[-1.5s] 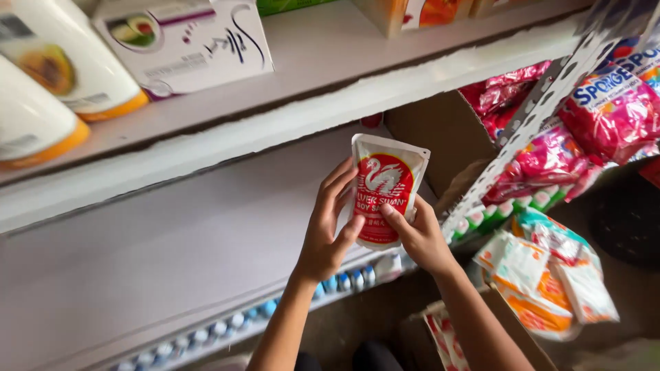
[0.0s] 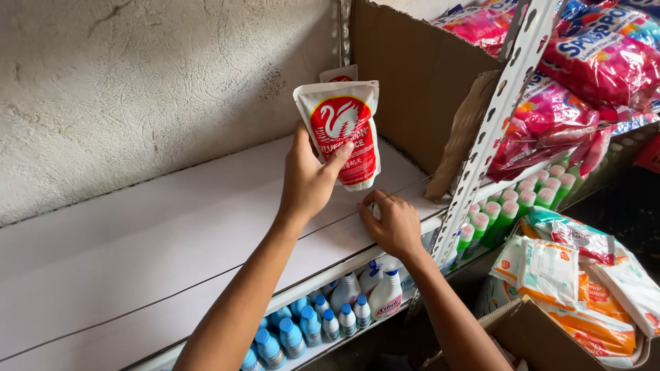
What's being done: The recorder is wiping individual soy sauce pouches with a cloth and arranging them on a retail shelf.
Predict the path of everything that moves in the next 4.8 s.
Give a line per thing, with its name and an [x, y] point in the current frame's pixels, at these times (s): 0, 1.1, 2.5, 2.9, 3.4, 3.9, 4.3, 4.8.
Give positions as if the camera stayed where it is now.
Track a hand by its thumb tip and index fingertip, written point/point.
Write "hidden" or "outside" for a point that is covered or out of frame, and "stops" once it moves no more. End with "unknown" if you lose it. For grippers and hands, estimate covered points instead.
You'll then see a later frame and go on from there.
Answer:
red and white soy sauce pouch: [341, 134] [317, 70] [319, 74] [315, 79] hidden hidden hidden hidden
small white cloth: [374, 210] [381, 203] [386, 202] [384, 201] [402, 193] [564, 278] outside outside
left hand: [355, 146]/[329, 123] [323, 119]/[313, 99] [326, 130]/[306, 116] [332, 144]/[332, 124] [375, 157]/[383, 157] [526, 300]/[546, 278] outside outside
right hand: [360, 209]/[368, 208] [371, 200]/[375, 205] [374, 198]/[378, 204] [373, 197]/[376, 201] [386, 185]/[392, 191] [542, 265]/[541, 256] outside outside

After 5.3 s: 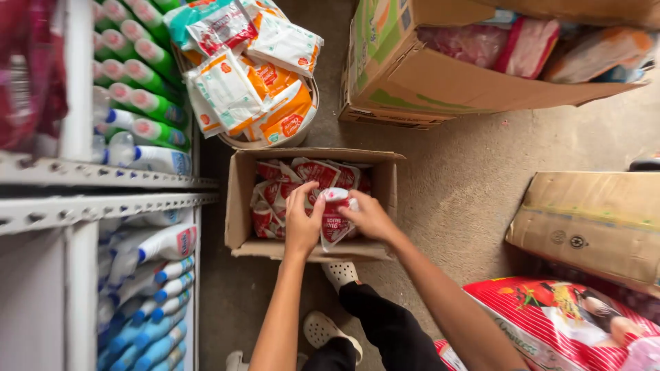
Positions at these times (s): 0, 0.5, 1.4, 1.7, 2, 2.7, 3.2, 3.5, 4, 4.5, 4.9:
red and white soy sauce pouch: [334, 217] outside hidden hidden hidden hidden hidden hidden hidden hidden hidden
small white cloth: [352, 204] outside hidden hidden hidden hidden hidden hidden hidden hidden hidden
left hand: [323, 199]/[318, 185] outside/[396, 304] outside unknown
right hand: [337, 212]/[343, 208] outside unknown

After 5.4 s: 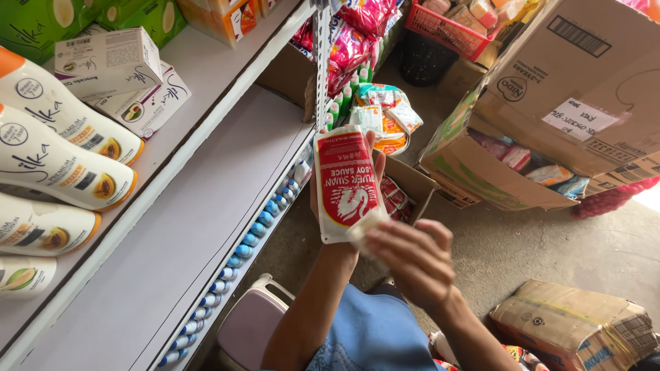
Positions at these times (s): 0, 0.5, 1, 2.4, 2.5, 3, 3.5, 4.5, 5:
red and white soy sauce pouch: [348, 184] [343, 193] [355, 212] [372, 210] [369, 202] [380, 202] [368, 189] [368, 182] [366, 183]
small white cloth: [364, 233] [353, 206] [370, 171] [398, 176] [378, 199] [364, 193] [350, 233] [375, 224] [374, 210]
left hand: [318, 161]/[332, 132] [308, 172]/[330, 134] [330, 191]/[347, 154] [347, 190]/[358, 157] [341, 179]/[354, 143] [354, 177]/[375, 148] [340, 165]/[365, 137] [338, 150]/[387, 130] [338, 157]/[382, 134]
right hand: [378, 255]/[370, 252] [348, 259]/[355, 206] [359, 223]/[374, 167] [366, 228]/[400, 168] [353, 260]/[380, 192] [356, 256]/[367, 190] [344, 299]/[350, 226] [375, 289]/[374, 224] [375, 275]/[378, 206]

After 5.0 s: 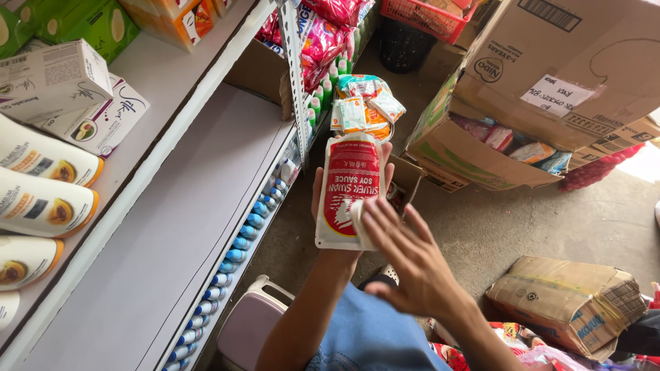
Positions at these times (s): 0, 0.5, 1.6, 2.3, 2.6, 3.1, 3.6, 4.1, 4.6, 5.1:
red and white soy sauce pouch: [352, 192] [363, 194] [365, 199] [361, 198] [369, 196] [354, 191] [359, 194] [359, 190] [370, 202] [355, 193]
small white cloth: [362, 221] [362, 191] [344, 174] [377, 175] [353, 197] [360, 212] [373, 195] [368, 191] [369, 155] [373, 187]
left hand: [321, 168]/[364, 140] [338, 166]/[371, 138] [335, 163]/[369, 144] [330, 165]/[363, 139] [331, 165]/[368, 141] [332, 162]/[368, 135] [328, 165]/[372, 135] [332, 162]/[368, 134] [330, 166]/[363, 141] [321, 162]/[368, 141]
right hand: [369, 288]/[366, 216] [365, 261]/[365, 191] [347, 240]/[344, 173] [383, 243]/[377, 175] [359, 270]/[348, 198] [374, 280]/[357, 215] [389, 260]/[376, 189] [370, 262]/[360, 193] [364, 202]/[365, 149] [376, 245]/[369, 187]

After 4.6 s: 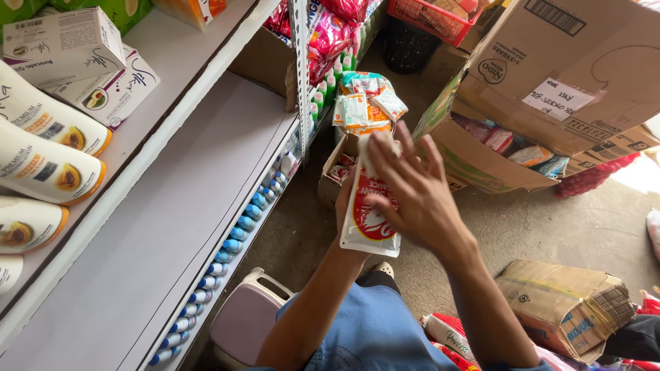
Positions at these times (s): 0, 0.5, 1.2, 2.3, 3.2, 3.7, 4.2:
red and white soy sauce pouch: [371, 199] [356, 190] [385, 218] [365, 188] [369, 210] [379, 204] [380, 214]
small white cloth: [372, 150] [375, 184] [415, 181] [373, 186] [393, 159] [363, 184] [355, 186]
left hand: [332, 161]/[366, 138] [323, 157]/[371, 138] [371, 190]/[389, 158] [321, 150]/[390, 134] [319, 172]/[377, 160] [330, 151]/[381, 142] [336, 154]/[385, 146]
right hand: [366, 197]/[369, 145] [376, 241]/[371, 184] [400, 185]/[403, 177] [379, 217]/[372, 174] [392, 215]/[395, 150] [378, 257]/[360, 187] [378, 256]/[354, 188]

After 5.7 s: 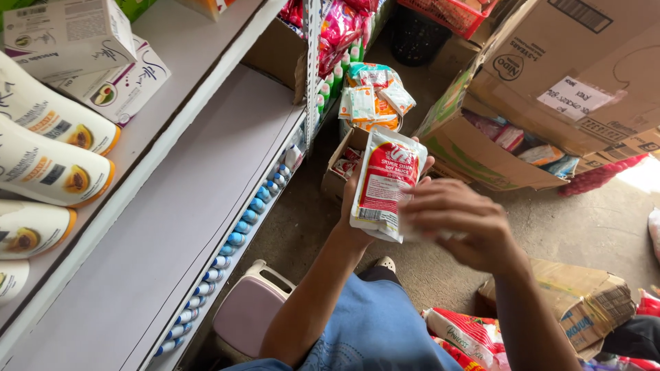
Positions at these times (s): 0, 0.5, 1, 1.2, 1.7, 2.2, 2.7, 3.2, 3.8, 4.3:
red and white soy sauce pouch: [387, 183] [365, 172] [358, 171] [365, 172] [368, 179] [357, 172] [375, 193] [383, 201] [384, 208] [392, 215]
small white cloth: [408, 218] [404, 223] [425, 205] [388, 205] [412, 192] [421, 225] [393, 196] [390, 189] [417, 166] [383, 154]
left hand: [358, 153]/[400, 137] [333, 150]/[385, 123] [323, 154]/[345, 120] [330, 149]/[367, 124] [331, 158]/[366, 131] [323, 149]/[338, 112] [334, 155]/[394, 143] [344, 155]/[404, 147] [339, 155]/[393, 150] [347, 176]/[383, 156]
right hand: [428, 238]/[411, 228] [420, 245]/[407, 225] [431, 215]/[422, 210] [387, 213]/[383, 215] [409, 208]/[407, 205] [426, 238]/[424, 231] [408, 268]/[391, 203] [406, 267]/[389, 201] [416, 232]/[417, 167] [386, 229]/[376, 161]

